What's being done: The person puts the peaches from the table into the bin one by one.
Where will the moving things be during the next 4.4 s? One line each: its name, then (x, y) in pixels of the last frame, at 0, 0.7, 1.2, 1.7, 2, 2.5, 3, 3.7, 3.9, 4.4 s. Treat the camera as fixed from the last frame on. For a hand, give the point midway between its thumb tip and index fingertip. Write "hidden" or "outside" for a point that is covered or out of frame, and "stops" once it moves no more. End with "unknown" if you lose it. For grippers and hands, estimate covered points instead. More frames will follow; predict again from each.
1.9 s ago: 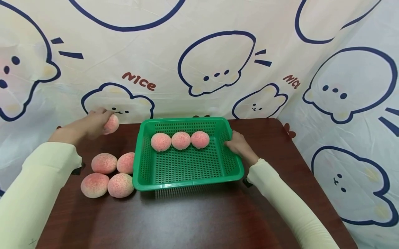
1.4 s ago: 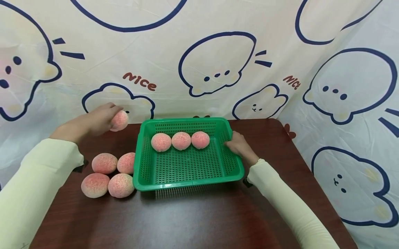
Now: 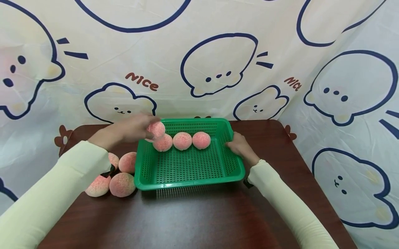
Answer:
pink peach: (155, 131) (167, 146) (174, 151) (175, 153) (176, 154) (176, 155) stops
left hand: (154, 128) (168, 146) (174, 151) (176, 152) (176, 153) (176, 154) (176, 155) (176, 155) (175, 156) (171, 154)

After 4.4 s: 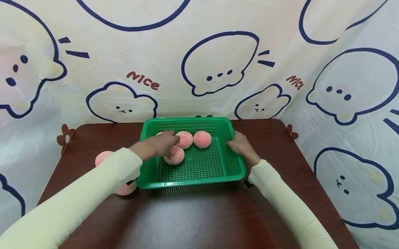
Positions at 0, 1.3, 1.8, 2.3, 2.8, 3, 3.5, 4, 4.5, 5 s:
pink peach: (131, 166) (131, 166) (130, 162) (130, 161) (130, 161) (130, 160) (131, 151) (127, 141) (136, 131) (147, 125)
left hand: (172, 153) (135, 150) (138, 160) (134, 163) (137, 161) (137, 160) (131, 149) (126, 138) (135, 129) (146, 122)

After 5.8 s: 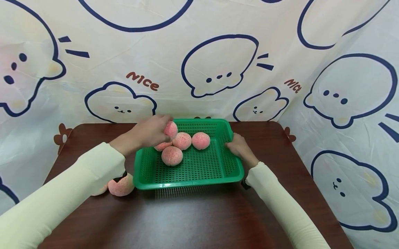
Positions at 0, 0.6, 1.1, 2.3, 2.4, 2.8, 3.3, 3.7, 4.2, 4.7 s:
pink peach: (169, 130) (180, 135) (190, 142) (194, 150) (195, 150) (196, 153) (197, 154) (196, 155) stops
left hand: (168, 129) (178, 135) (189, 141) (193, 150) (193, 151) (193, 154) (194, 153) (194, 152) (194, 153) (191, 148)

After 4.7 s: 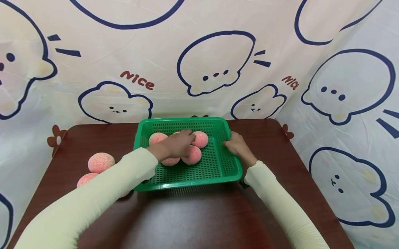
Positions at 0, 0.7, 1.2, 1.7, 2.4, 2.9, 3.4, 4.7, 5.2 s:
pink peach: (101, 163) (101, 163) (101, 163) (103, 163) (103, 164) (106, 157) (110, 146) (136, 139) (147, 147)
left hand: (188, 147) (144, 121) (114, 146) (109, 160) (107, 162) (109, 157) (113, 145) (139, 139) (149, 146)

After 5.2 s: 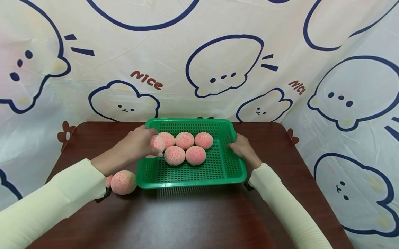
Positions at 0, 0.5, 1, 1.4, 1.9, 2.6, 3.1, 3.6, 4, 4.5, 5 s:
pink peach: (155, 145) (160, 153) (166, 162) (166, 166) (167, 171) (168, 171) (166, 173) (163, 173) stops
left hand: (156, 144) (162, 151) (168, 165) (167, 173) (165, 176) (167, 176) (163, 176) (157, 160) (132, 151) (126, 181) (124, 187)

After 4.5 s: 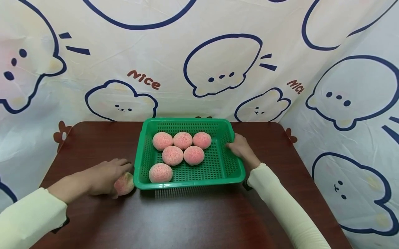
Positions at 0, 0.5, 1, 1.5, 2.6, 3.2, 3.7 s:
pink and yellowish peach: (123, 183) (123, 184) (124, 180) (116, 165) (157, 152) (179, 162) (185, 165)
left hand: (123, 182) (122, 187) (120, 184) (112, 166) (156, 150) (181, 158) (184, 167)

